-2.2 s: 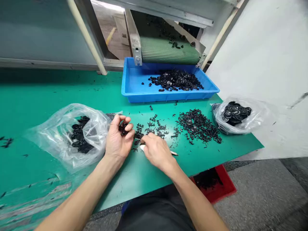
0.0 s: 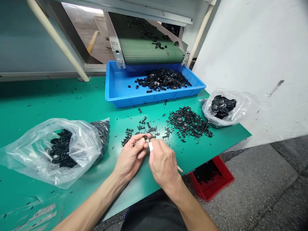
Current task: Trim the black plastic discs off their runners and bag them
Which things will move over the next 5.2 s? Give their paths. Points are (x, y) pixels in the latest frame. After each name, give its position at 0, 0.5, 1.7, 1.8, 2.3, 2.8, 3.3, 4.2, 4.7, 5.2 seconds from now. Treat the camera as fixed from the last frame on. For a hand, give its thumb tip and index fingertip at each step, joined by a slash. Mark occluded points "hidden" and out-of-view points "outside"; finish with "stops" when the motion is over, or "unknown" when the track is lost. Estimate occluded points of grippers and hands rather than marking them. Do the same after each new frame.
slim metal trimming knife: (165, 155) (164, 155) (150, 141) (150, 141) (156, 145) (163, 150) (164, 152) (166, 153) stops
handful of small black plastic discs: hidden hidden (109, 137) (108, 138) hidden hidden hidden hidden hidden (121, 137)
left hand: (146, 139)/(145, 136) (145, 138)/(144, 138) (112, 122)/(113, 122) (108, 122)/(113, 125) (143, 135)/(144, 142) (142, 134)/(144, 132) (145, 137)/(146, 131) (148, 139)/(149, 136) (150, 140)/(149, 137) (125, 126)/(125, 123)
right hand: (154, 145)/(149, 147) (152, 146)/(147, 147) (136, 139)/(133, 141) (138, 139)/(134, 141) (152, 140)/(141, 138) (157, 147)/(146, 144) (158, 148)/(148, 145) (153, 143)/(149, 142) (155, 146)/(150, 152) (157, 145)/(150, 145)

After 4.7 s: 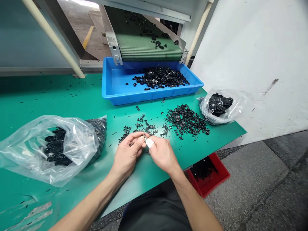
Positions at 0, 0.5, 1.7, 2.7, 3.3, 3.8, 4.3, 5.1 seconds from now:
slim metal trimming knife: (165, 150) (165, 149) hidden (166, 148) (162, 144) (159, 142) (146, 142) (155, 145)
handful of small black plastic discs: hidden (119, 134) hidden hidden hidden (98, 131) (100, 135) hidden
left hand: (147, 137)/(147, 135) (123, 123)/(122, 120) (144, 135)/(146, 141) (144, 135)/(146, 134) (148, 138)/(150, 137) (98, 117)/(102, 116) (99, 114)/(104, 118) (141, 132)/(145, 137)
right hand: (153, 143)/(148, 150) (154, 142)/(148, 143) (153, 141)/(142, 138) (152, 142)/(147, 141) (157, 143)/(153, 148) (148, 138)/(139, 138) (135, 139)/(130, 139) (158, 144)/(147, 131)

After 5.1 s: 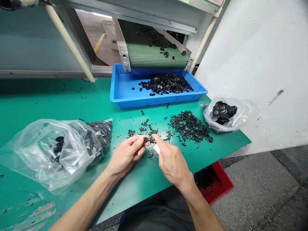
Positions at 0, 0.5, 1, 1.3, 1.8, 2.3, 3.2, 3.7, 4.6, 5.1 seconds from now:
slim metal trimming knife: (159, 150) (166, 153) (165, 153) (165, 153) (167, 153) (168, 155) (169, 155) (168, 159) hidden hidden
left hand: (146, 137)/(149, 141) (145, 138)/(148, 134) (147, 138)/(146, 134) (147, 140)/(146, 137) (149, 141)/(146, 137) (151, 144)/(148, 140) (153, 146)/(145, 143) (152, 143)/(145, 144) (151, 137)/(148, 135) (148, 136)/(151, 133)
right hand: (161, 150)/(151, 136) (163, 151)/(151, 143) (162, 151)/(149, 144) (162, 152)/(150, 144) (164, 154)/(151, 145) (165, 154)/(152, 145) (161, 151)/(150, 146) (156, 150)/(150, 151) (155, 142)/(151, 143) (162, 142)/(157, 139)

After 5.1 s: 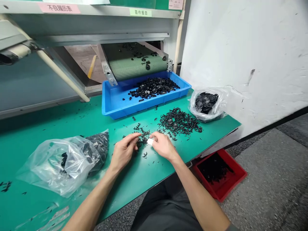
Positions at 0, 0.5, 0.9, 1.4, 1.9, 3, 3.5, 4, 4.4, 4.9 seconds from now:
slim metal trimming knife: hidden hidden (160, 143) (161, 144) (158, 145) (195, 147) (194, 143) (194, 140) (191, 141) (185, 140)
handful of small black plastic discs: hidden hidden (98, 160) (44, 169) hidden hidden hidden hidden hidden hidden
large black plastic disc: hidden hidden hidden hidden hidden hidden hidden (171, 115) (173, 132) (176, 137)
small cluster of black runner scraps: (143, 135) (143, 135) (143, 135) (143, 135) (143, 135) (166, 132) (166, 135) (166, 134) hidden hidden
left hand: (138, 138)/(141, 135) (133, 131)/(132, 133) (91, 152)/(95, 151) outside/(23, 162) (26, 165)/(40, 154) (166, 119)/(172, 118) (168, 120)/(173, 123) (171, 115)/(170, 116) (173, 133)/(168, 130) (177, 136)/(174, 134)
right hand: (153, 142)/(148, 139) (157, 144)/(152, 141) (157, 144)/(154, 143) (156, 145)/(154, 145) (158, 144)/(154, 147) (190, 144)/(184, 141) (189, 142)/(184, 140) (187, 142)/(185, 142) (182, 143)/(180, 137) (179, 141)/(174, 134)

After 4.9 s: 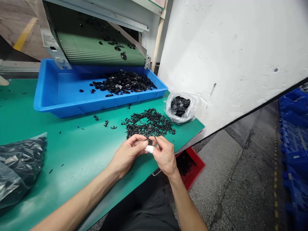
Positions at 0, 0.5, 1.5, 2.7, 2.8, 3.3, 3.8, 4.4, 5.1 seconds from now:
large black plastic disc: (149, 142) (148, 144) (136, 137) (138, 133) (138, 132) (139, 131) (123, 130) (99, 129) (128, 115)
left hand: (149, 142)/(147, 139) (150, 143)/(147, 141) (138, 133)/(135, 132) (142, 128)/(142, 135) (140, 127)/(139, 133) (141, 130)/(140, 134) (145, 136)/(140, 147) (95, 125)/(101, 130) (127, 111)/(130, 116)
right hand: (152, 146)/(147, 139) (156, 149)/(149, 139) (154, 130)/(149, 127) (151, 135)/(143, 134) (153, 133)/(144, 131) (147, 133)/(141, 129) (147, 140)/(145, 141) (160, 128)/(155, 126) (175, 133)/(172, 132)

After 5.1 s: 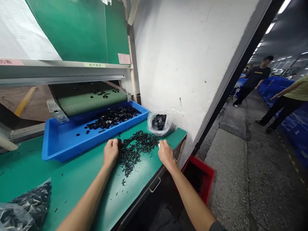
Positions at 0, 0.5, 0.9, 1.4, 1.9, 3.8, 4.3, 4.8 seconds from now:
slim metal trimming knife: hidden (157, 150) (164, 145) (159, 153) (157, 149) (94, 186) (71, 196) (53, 198)
large black plastic disc: (119, 142) (123, 133) (120, 141) (116, 155) (111, 154) hidden hidden hidden
large clear bag of small black discs: (22, 212) (22, 212) (22, 212) (22, 212) (22, 212) (22, 212) (22, 212) outside
left hand: (117, 139)/(120, 142) (122, 131)/(124, 134) (135, 129)/(135, 134) (111, 150)/(118, 151) (109, 150)/(119, 149) (161, 133)/(163, 129) outside outside
right hand: (162, 145)/(160, 145) (153, 145)/(151, 146) (157, 141)/(155, 140) (156, 148)/(153, 147) (155, 151)/(151, 146) (100, 200)/(90, 198) (81, 193)/(74, 200) outside

